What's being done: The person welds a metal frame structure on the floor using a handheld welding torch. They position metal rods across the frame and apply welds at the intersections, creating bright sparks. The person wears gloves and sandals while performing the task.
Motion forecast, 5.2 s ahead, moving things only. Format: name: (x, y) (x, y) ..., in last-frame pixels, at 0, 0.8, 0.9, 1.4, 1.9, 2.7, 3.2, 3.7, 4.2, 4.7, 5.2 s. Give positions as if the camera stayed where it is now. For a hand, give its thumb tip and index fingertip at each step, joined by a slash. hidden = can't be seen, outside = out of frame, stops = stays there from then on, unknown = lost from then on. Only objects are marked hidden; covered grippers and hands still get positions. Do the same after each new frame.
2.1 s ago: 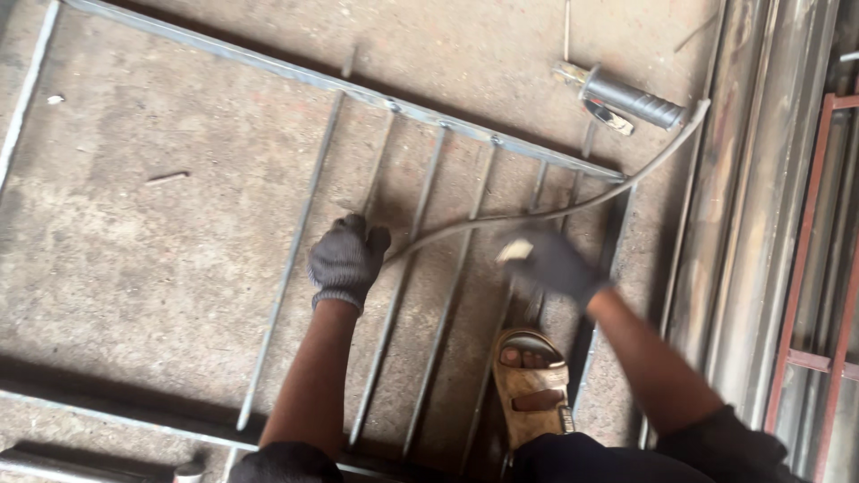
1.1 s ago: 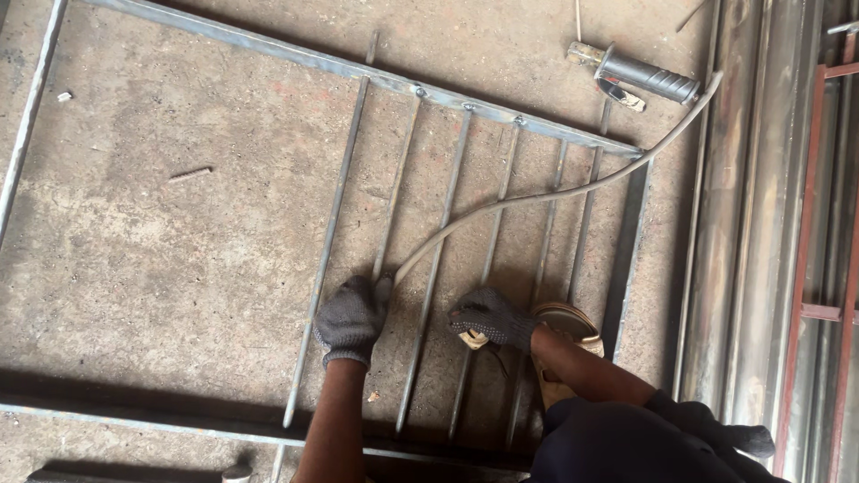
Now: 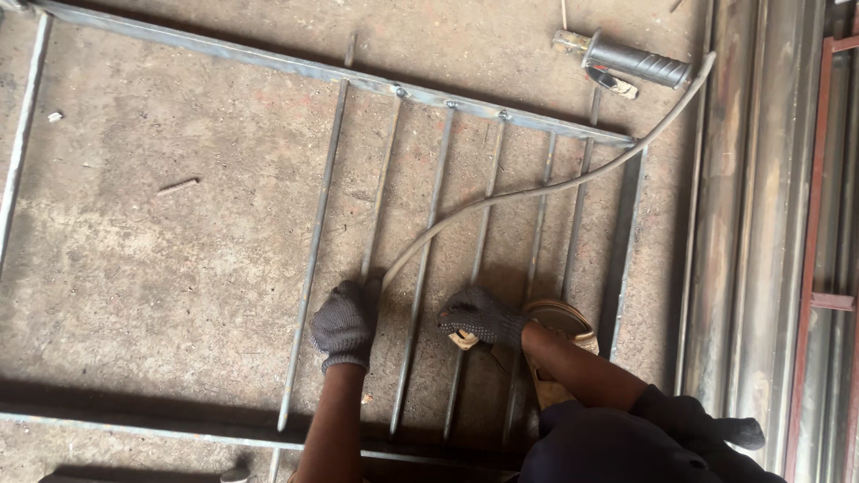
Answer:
thin steel rod: (369, 262) (354, 266) (334, 269) (350, 265) (357, 260) (348, 270) (366, 240) (351, 267) stops
left hand: (381, 271)/(367, 300) (365, 281)/(346, 310) (345, 279)/(320, 300) (355, 272)/(340, 292) (362, 266)/(349, 285) (363, 267)/(340, 268) (387, 234)/(372, 249) (438, 273)/(417, 288) (430, 262)/(411, 279) (431, 260)/(407, 271) (429, 266)/(418, 278)

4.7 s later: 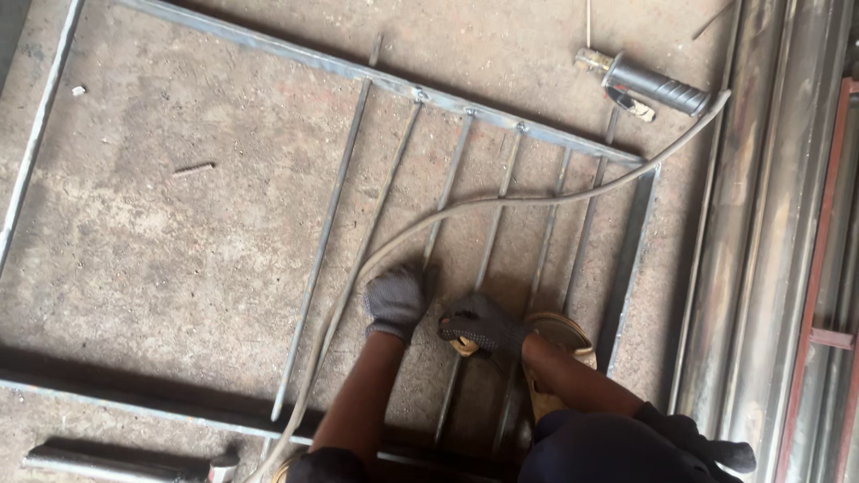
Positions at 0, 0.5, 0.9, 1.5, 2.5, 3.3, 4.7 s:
small tape measure: (463, 345) (466, 343) (466, 339) hidden (590, 315) (483, 297) (369, 141)
left hand: (440, 261)/(415, 270) (438, 267)/(425, 277) (440, 254)/(425, 266) (465, 290)/(446, 300) (502, 337)/(485, 337) (472, 351)/(449, 357) (270, 116)/(295, 123)
right hand: (445, 326)/(446, 322) (447, 323)/(447, 322) (446, 326)/(447, 322) (540, 343)/(539, 346) (523, 297)/(519, 297) (472, 264)/(473, 275) (373, 162)/(323, 105)

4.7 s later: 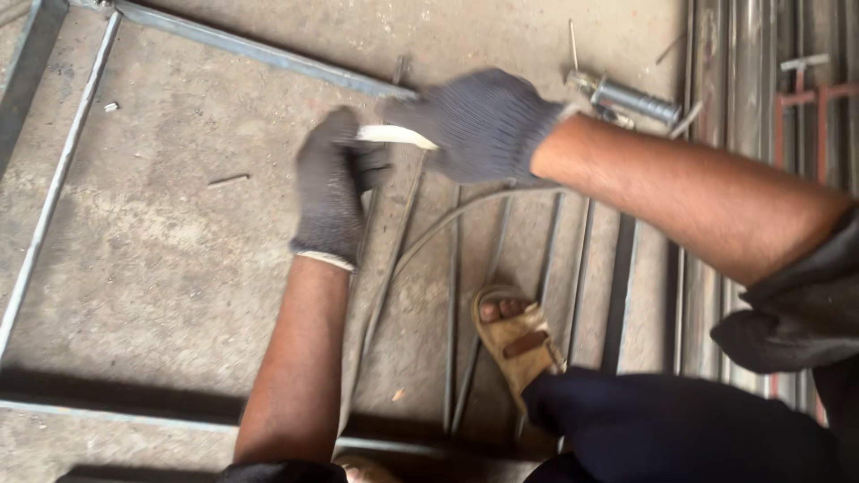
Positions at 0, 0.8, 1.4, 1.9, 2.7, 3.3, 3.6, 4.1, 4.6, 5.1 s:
small tape measure: (429, 140) (546, 185) (550, 191) (542, 184) (531, 169) (502, 141) stops
thin steel rod: (391, 275) (401, 245) (402, 249) (408, 252) stops
left hand: (348, 117)/(365, 124) (420, 220)/(403, 226) (427, 214)/(411, 219) (428, 216)/(413, 217) (433, 212)/(422, 224) (431, 215)/(417, 215) (430, 215)/(416, 210) (429, 215)/(416, 210) (431, 214)/(418, 211) (430, 218)/(419, 220)
right hand: (434, 157)/(389, 109) (539, 196)/(532, 181) (540, 205)/(535, 187) (533, 199)/(528, 178) (523, 183)/(521, 168) (496, 156)/(499, 145) stops

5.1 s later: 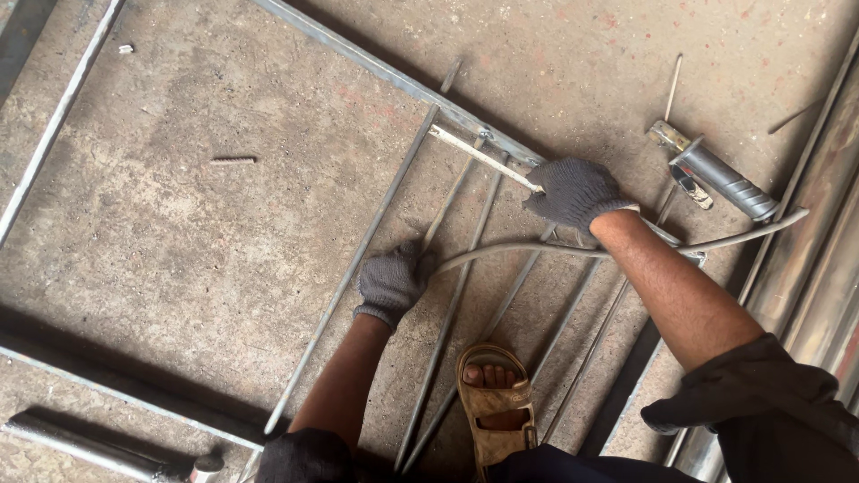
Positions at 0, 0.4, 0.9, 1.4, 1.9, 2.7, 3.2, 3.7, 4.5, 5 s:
small tape measure: (538, 189) (538, 188) (538, 186) (535, 183) (537, 182) (574, 272) stops
welding electrode holder with cable: (722, 178) (722, 178) (722, 178) (722, 178) (722, 178) (697, 166) (585, 222) (571, 224) (556, 225) (559, 234)
right hand: (526, 203)/(537, 191) (526, 203)/(534, 190) (526, 201)/(534, 184) (523, 201)/(531, 184) (526, 197)/(530, 174) (670, 171)/(702, 141) (568, 245)/(582, 215) (558, 255)/(570, 199) (553, 249)/(564, 200) (540, 255)/(545, 209)

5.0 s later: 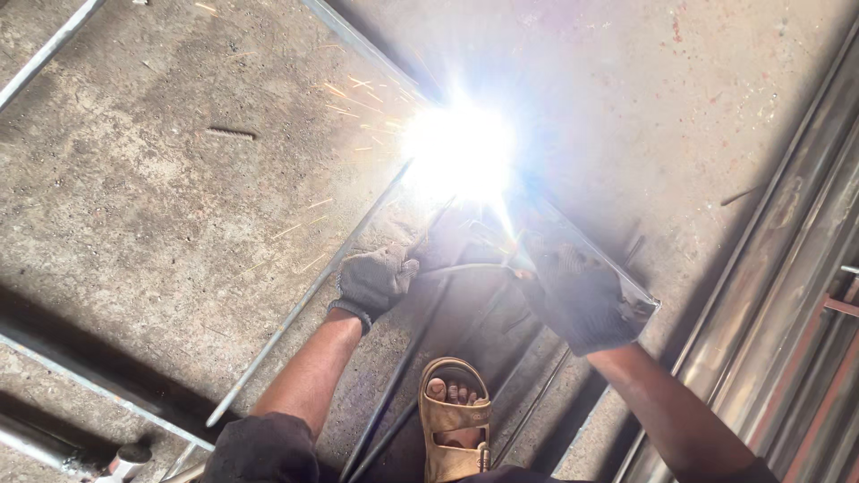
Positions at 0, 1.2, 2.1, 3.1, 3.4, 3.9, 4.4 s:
small tape measure: (549, 299) (549, 299) (549, 299) (549, 299) (549, 299) (555, 297) (525, 300)
welding electrode holder with cable: (544, 259) (546, 256) (550, 260) (572, 241) (641, 187) (662, 204) (662, 204)
left hand: (415, 261)/(404, 257) (415, 264)/(401, 265) (420, 263)/(407, 247) (411, 263)/(396, 256) (414, 265)/(400, 245) (425, 262)/(402, 237) (515, 268)/(510, 267)
right hand: (523, 277)/(533, 235) (533, 273)/(532, 240) (538, 280)/(549, 236) (568, 254)/(571, 232) (633, 199)/(644, 170) (542, 311)/(560, 277) (492, 304)/(508, 281)

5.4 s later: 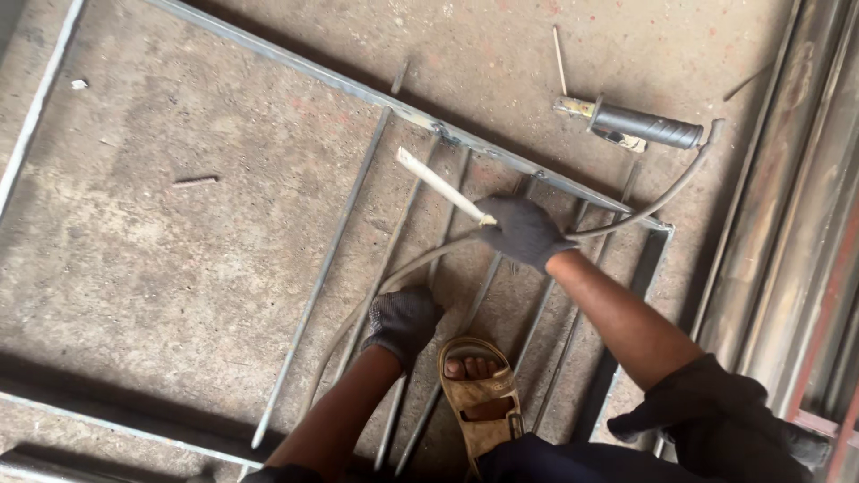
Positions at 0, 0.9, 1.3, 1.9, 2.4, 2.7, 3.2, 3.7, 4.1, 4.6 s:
small tape measure: (487, 220) (497, 207) (553, 194) (524, 185) stops
left hand: (445, 309)/(423, 306) (447, 276)/(426, 285) (469, 227)/(454, 227) (471, 222)/(454, 229) (473, 220)/(451, 228) (472, 220)/(453, 229) (470, 222)/(452, 228) (474, 217)/(454, 236) (474, 215)/(456, 233) (472, 214)/(454, 211)
right hand: (476, 231)/(479, 210) (483, 217)/(481, 198) (544, 212)/(538, 186) (520, 206)/(525, 180) (519, 206)/(523, 179) (520, 208)/(524, 182) (519, 204)/(524, 180) stops

